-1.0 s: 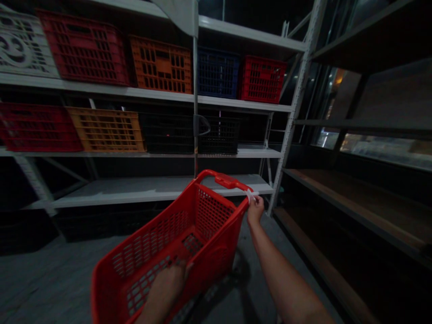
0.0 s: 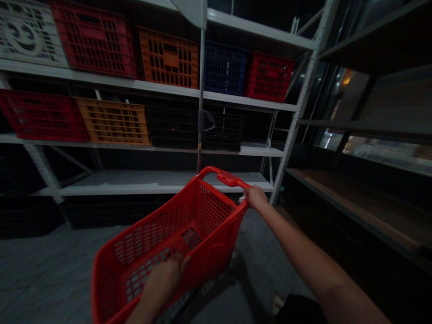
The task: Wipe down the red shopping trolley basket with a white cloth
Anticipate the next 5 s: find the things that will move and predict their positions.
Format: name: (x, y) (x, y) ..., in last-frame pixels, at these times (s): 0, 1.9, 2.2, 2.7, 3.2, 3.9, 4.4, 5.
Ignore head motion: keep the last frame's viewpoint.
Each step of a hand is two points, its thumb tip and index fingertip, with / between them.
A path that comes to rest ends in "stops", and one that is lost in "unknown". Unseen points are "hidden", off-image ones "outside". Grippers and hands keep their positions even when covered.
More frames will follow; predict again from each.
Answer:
red shopping trolley: (178, 241) (186, 234) (181, 235) (178, 239) (173, 236) (182, 232) (176, 229) (171, 229)
white cloth: (243, 197) (248, 204) (251, 212) (248, 219) (250, 195) (240, 194) (222, 206) (213, 205)
left hand: (186, 259)/(180, 265) (216, 234)/(205, 236) (216, 234)/(206, 236) (217, 232)/(207, 237) (210, 234)/(201, 236) (189, 237)/(183, 243) (229, 238)/(216, 241) (219, 241)/(207, 247)
right hand: (246, 194)/(244, 196) (251, 201)/(250, 205) (258, 210)/(252, 210) (251, 222)/(250, 220) (252, 198)/(252, 196) (244, 196)/(242, 195) (231, 210)/(221, 209) (217, 201)/(214, 203)

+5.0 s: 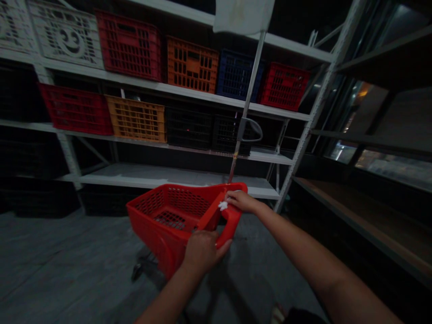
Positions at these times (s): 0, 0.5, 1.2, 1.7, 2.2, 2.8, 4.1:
white cloth: (223, 205) (218, 221) (235, 206) (232, 202) (222, 202) (229, 217) (243, 202)
left hand: (229, 240)/(216, 244) (223, 239)/(212, 242) (220, 243)/(210, 245) (216, 247)/(205, 247) (210, 248)/(197, 251) (212, 241)/(201, 243) (205, 248)/(197, 244)
right hand: (228, 202)/(225, 204) (214, 214)/(214, 217) (235, 220)/(230, 205) (234, 212)/(226, 205) (222, 194)/(224, 199) (224, 238)/(231, 219) (243, 206)/(238, 201)

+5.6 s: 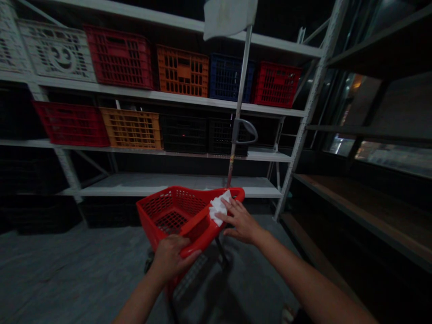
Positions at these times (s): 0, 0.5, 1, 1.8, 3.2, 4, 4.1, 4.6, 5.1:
white cloth: (219, 207) (222, 204) (233, 199) (236, 214) (230, 217) (223, 203) (223, 203) (230, 203) (234, 222)
left hand: (199, 250)/(190, 249) (188, 252)/(182, 248) (172, 243)/(169, 240) (194, 231)/(177, 232) (198, 233)/(181, 233) (192, 234)/(175, 235) (191, 233)/(174, 233) (180, 234)/(165, 233) (167, 240)/(156, 229)
right hand: (222, 236)/(216, 215) (222, 223)/(219, 210) (233, 206)/(227, 201) (237, 218)/(231, 213) (243, 209)/(233, 210) (226, 208)/(228, 209) (226, 209)/(229, 210) (240, 206)/(232, 203) (237, 228)/(233, 222)

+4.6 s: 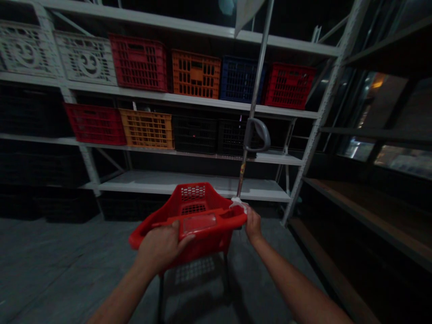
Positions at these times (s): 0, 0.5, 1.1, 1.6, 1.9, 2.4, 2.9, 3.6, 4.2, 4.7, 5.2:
red shopping trolley: (192, 223) (192, 228) (194, 227) (188, 229) (191, 235) (206, 234) (215, 238) (216, 235) (216, 234) (213, 244) (215, 245)
white cloth: (239, 204) (243, 224) (236, 225) (207, 228) (205, 214) (221, 225) (206, 238) (207, 229) (196, 232) (192, 220) (181, 216)
left hand: (189, 232)/(176, 230) (177, 237)/(167, 225) (190, 235)/(189, 222) (207, 248)/(200, 252) (200, 249)/(193, 255) (184, 238)/(181, 246) (188, 236)/(185, 237) (184, 234)/(180, 239) (180, 238)/(178, 240) (165, 240)/(164, 244) (164, 241)/(161, 247)
right hand: (249, 208)/(241, 204) (246, 230)/(242, 223) (239, 225)/(235, 218) (214, 226)/(210, 222) (213, 201)/(207, 199) (229, 225)/(224, 220) (212, 247)/(204, 231) (214, 232)/(211, 231) (204, 241)/(194, 239) (203, 221)/(199, 219) (176, 215)/(183, 220)

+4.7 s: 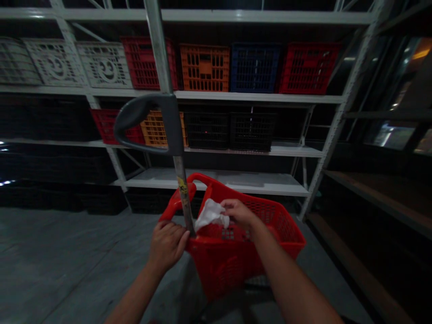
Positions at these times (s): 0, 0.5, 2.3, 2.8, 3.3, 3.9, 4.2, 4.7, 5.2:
red shopping trolley: (233, 238) (235, 239) (237, 242) (238, 243) (237, 238) (239, 232) (238, 229) (230, 227) (231, 225)
white cloth: (211, 214) (199, 210) (206, 202) (208, 197) (206, 216) (224, 226) (225, 225) (232, 225) (287, 230)
left hand: (188, 233)/(186, 236) (186, 233)/(185, 238) (191, 238)/(185, 242) (192, 238)/(184, 243) (193, 229)/(184, 235) (196, 219)/(187, 225) (193, 217)/(183, 221) (191, 214)/(180, 217) (190, 212)/(179, 216)
right hand: (221, 215)/(217, 213) (196, 209)/(202, 213) (209, 205)/(204, 206) (210, 198)/(207, 201) (218, 222)/(208, 220) (234, 245)/(221, 231) (237, 247)/(224, 232) (240, 242)/(230, 228) (294, 243)/(285, 231)

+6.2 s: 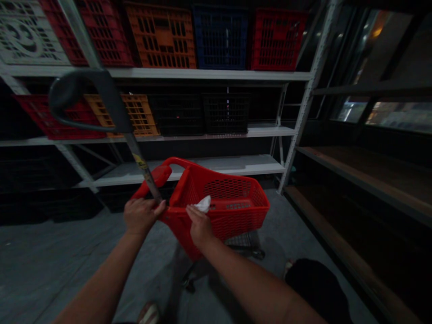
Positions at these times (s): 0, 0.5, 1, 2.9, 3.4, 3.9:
white cloth: (203, 204) (227, 209) (192, 208) (219, 280) (231, 280) (231, 282)
left hand: (164, 202)/(155, 206) (165, 202)/(155, 206) (163, 201)/(153, 204) (221, 283)/(221, 281) (228, 303)/(228, 265) (231, 283)/(230, 267)
right hand: (195, 219)/(186, 208) (238, 218)/(227, 209) (198, 213)/(188, 206) (224, 222)/(227, 222) (209, 186)/(211, 187) (210, 187)/(212, 189)

